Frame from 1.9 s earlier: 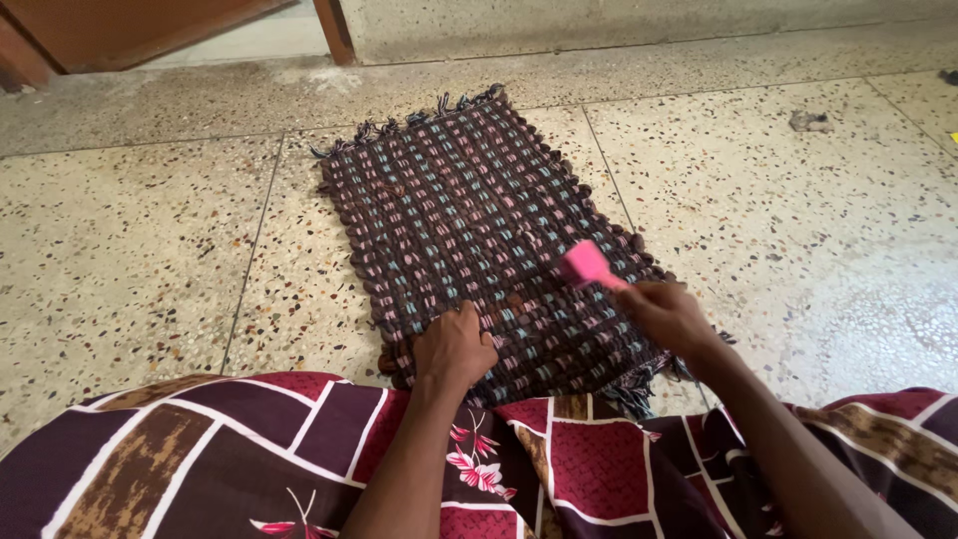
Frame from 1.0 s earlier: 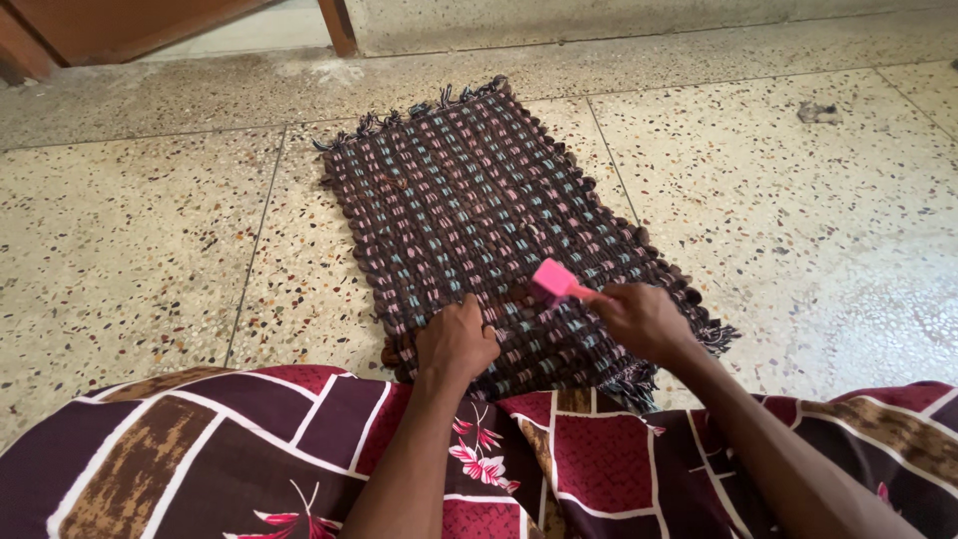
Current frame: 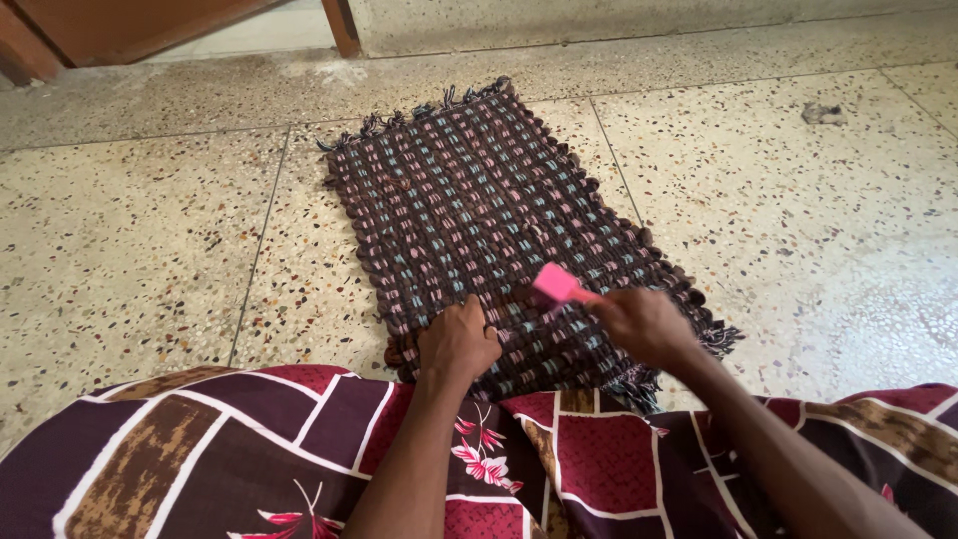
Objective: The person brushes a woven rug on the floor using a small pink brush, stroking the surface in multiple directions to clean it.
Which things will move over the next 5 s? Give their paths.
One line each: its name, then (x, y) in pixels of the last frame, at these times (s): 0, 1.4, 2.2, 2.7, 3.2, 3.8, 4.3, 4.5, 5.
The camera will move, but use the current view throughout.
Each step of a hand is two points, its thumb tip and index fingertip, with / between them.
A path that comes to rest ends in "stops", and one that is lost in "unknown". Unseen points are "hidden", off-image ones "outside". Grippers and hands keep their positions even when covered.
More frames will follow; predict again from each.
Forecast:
small pink brush: (566, 287) (558, 292) (612, 267) (613, 269) (590, 276) (616, 264) (596, 273) (589, 268) (570, 279)
right hand: (601, 303)/(609, 334) (595, 307)/(600, 337) (646, 283)/(641, 310) (645, 286)/(638, 304) (629, 299)/(626, 320) (648, 282)/(647, 308) (628, 292)/(630, 316) (625, 297)/(620, 314) (608, 307)/(613, 330)

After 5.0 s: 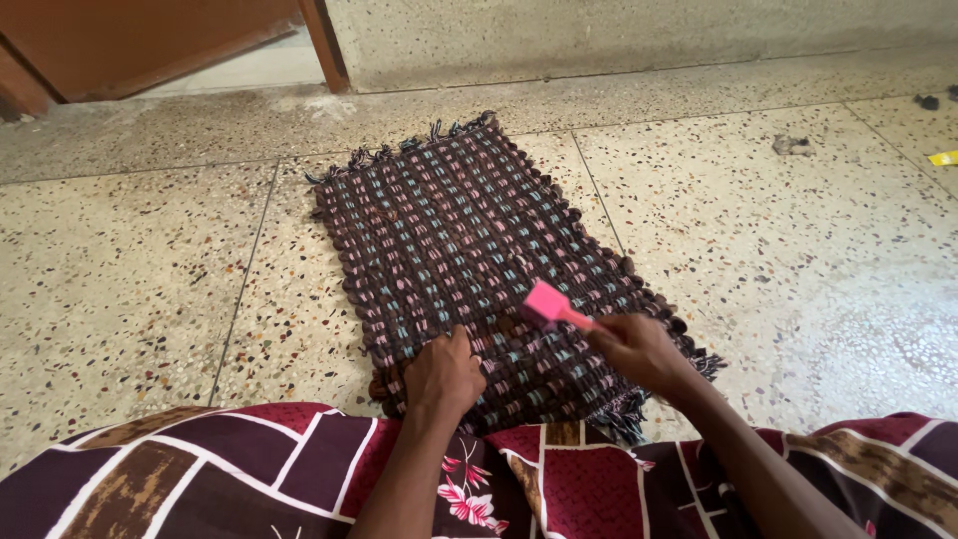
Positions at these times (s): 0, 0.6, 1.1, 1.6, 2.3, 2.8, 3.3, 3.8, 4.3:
small pink brush: (557, 308) (596, 273) (602, 294) (590, 313) (551, 326) (591, 302) (623, 296) (615, 291) (603, 303)
dark woven rug: (477, 274) (480, 276) (485, 276) (504, 280) stops
left hand: (477, 362)/(457, 344) (475, 361)/(446, 337) (464, 361)/(428, 318) (461, 354)/(445, 322) (481, 366)/(459, 341) stops
right hand: (595, 337)/(601, 359) (622, 307)/(620, 333) (625, 335)/(633, 356) (607, 343)/(608, 373) (588, 346)/(599, 378) (622, 323)/(632, 355) (648, 321)/(654, 342) (643, 320)/(651, 352) (634, 328)/(640, 355)

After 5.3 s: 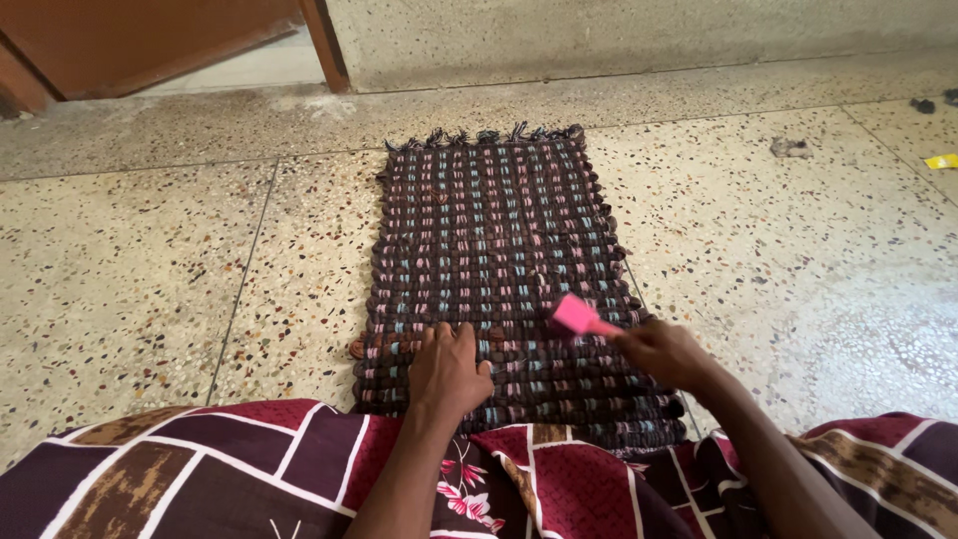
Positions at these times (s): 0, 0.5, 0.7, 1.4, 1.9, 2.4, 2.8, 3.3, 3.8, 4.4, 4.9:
small pink brush: (585, 319) (583, 301) (573, 306) (556, 292) (547, 315) (595, 299) (626, 290) (630, 287) (560, 331) (563, 334) (543, 341)
dark woven rug: (498, 279) (500, 279) (496, 280) (496, 269) (512, 274) (529, 278) (556, 281) stops
left hand: (486, 370)/(462, 335) (509, 382)/(473, 325) (474, 367)/(469, 327) (510, 383)/(447, 328) (486, 394)/(449, 324) (442, 365)/(423, 322) (439, 382)/(413, 334) (441, 384)/(413, 334) (434, 382)/(408, 337) (443, 382)/(418, 334) (468, 360)/(420, 331)
right hand: (618, 338)/(634, 367) (615, 324)/(614, 329) (605, 330)/(615, 346) (590, 315)/(593, 318) (583, 345)/(585, 370) (629, 326)/(635, 348) (652, 323)/(658, 350) (648, 319)/(648, 343) (603, 350)/(597, 368) (604, 353)/(602, 372) (585, 360)/(592, 386)

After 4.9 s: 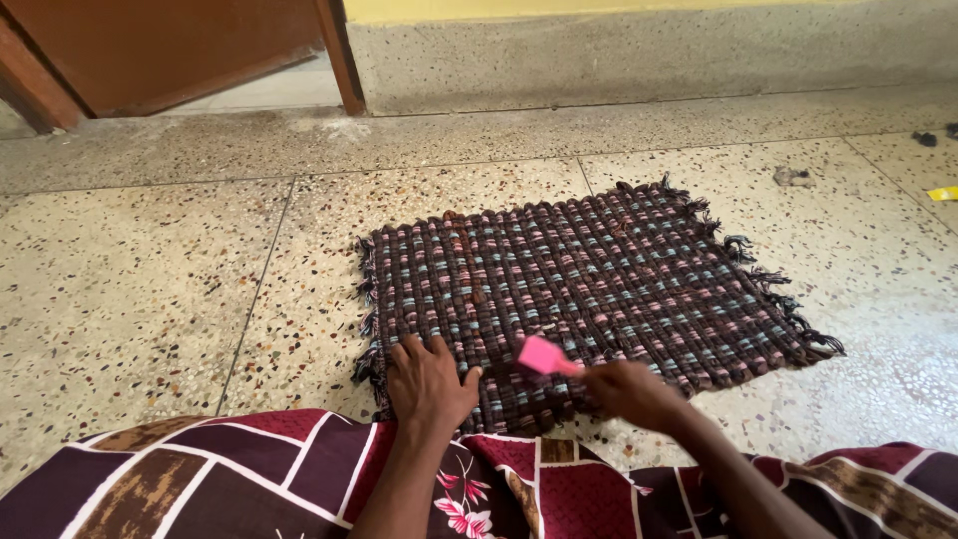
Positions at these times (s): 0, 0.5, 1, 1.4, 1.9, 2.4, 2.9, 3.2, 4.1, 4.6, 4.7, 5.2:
small pink brush: (549, 359) (549, 356) (556, 362) (634, 320) (626, 329) (606, 334) (574, 348) (628, 309) (621, 319) (599, 334) (633, 314) (609, 328)
dark woven rug: (563, 301) (558, 302) (554, 302) stops
left hand: (475, 376)/(428, 346) (478, 380)/(464, 340) (455, 390)/(440, 342) (438, 392)/(416, 343) (450, 386)/(465, 360) (461, 395)/(459, 353) (479, 388)/(482, 357) (492, 376)/(480, 360) (488, 380)/(480, 356) stops
right hand: (590, 379)/(597, 405) (591, 378)/(592, 398) (600, 384)/(606, 406) (657, 347)/(661, 375) (658, 347)/(664, 369) (640, 357)/(646, 385) (613, 367)/(619, 393) (653, 335)/(653, 364) (642, 346)/(641, 371) (633, 350)/(633, 376) (652, 338)/(648, 365) (642, 348)/(649, 378)

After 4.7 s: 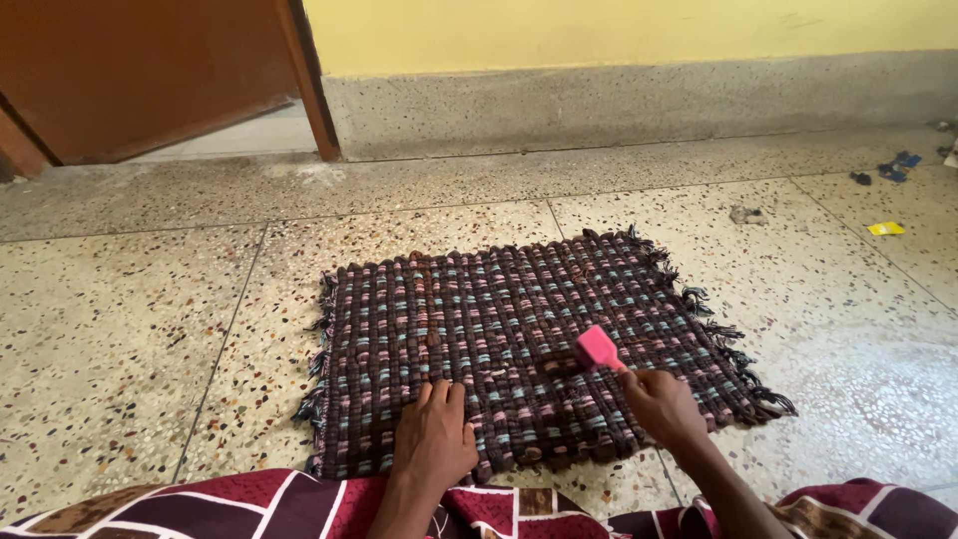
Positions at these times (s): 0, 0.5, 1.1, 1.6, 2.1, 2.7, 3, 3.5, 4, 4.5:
small pink brush: (603, 352) (581, 367) (607, 362) (579, 377) (548, 393) (558, 379) (556, 375) (568, 368) (607, 353) (600, 360)
left hand: (467, 430)/(454, 402) (464, 430)/(452, 395) (455, 436)/(452, 401) (448, 447)/(452, 397) (447, 442)/(453, 398) (448, 441)/(450, 393) (446, 438)/(450, 398) (454, 440)/(452, 397) stops
right hand: (623, 375)/(621, 404) (614, 386)/(623, 416) (632, 388)/(629, 407) (617, 399)/(614, 416) (583, 419)/(590, 440) (592, 405)/(592, 423) (589, 403)/(585, 420) (593, 401)/(596, 422) (622, 385)/(617, 398) (624, 384)/(623, 407)

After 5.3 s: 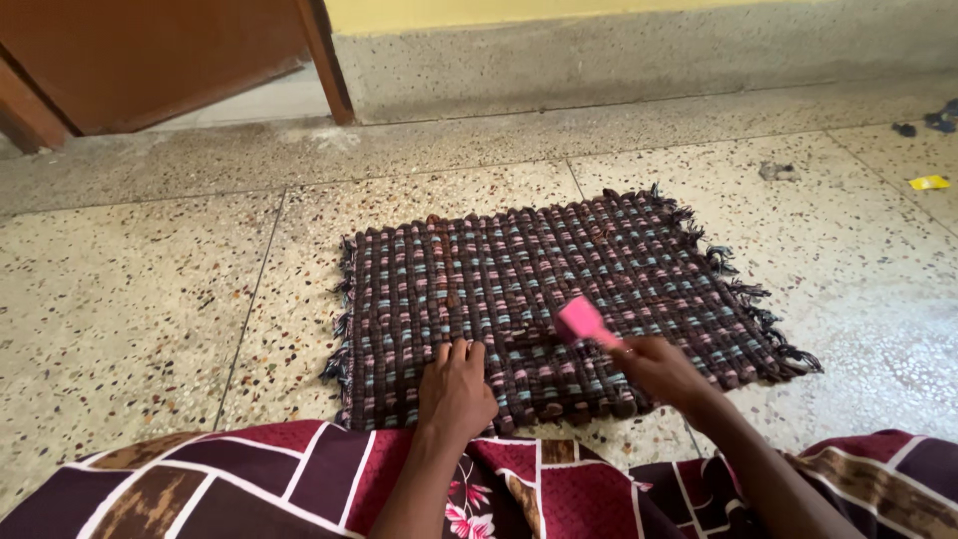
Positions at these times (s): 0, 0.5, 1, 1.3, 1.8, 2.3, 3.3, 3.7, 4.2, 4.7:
small pink brush: (588, 323) (634, 306) (624, 312) (581, 339) (582, 338) (558, 355) (578, 309) (569, 315) (571, 336) (563, 342)
dark woven rug: (543, 310) (542, 308) (536, 304) (540, 305) (529, 307) (527, 307) (524, 298) (522, 295) stops
left hand: (479, 385)/(474, 354) (520, 402)/(475, 349) (513, 401)/(469, 347) (518, 402)/(468, 348) (499, 403)/(449, 350) (495, 405)/(447, 353) (514, 402)/(476, 354) (515, 401)/(477, 344) (514, 388)/(472, 344) (497, 377)/(466, 348)
right hand: (618, 356)/(614, 371) (648, 337)/(645, 366) (640, 332)/(650, 364) (614, 359)/(629, 389) (620, 360)/(624, 386) (605, 369)/(608, 395) (607, 331)/(613, 352) (592, 343)/(593, 367) (601, 358)/(599, 375) (591, 363)/(587, 387)

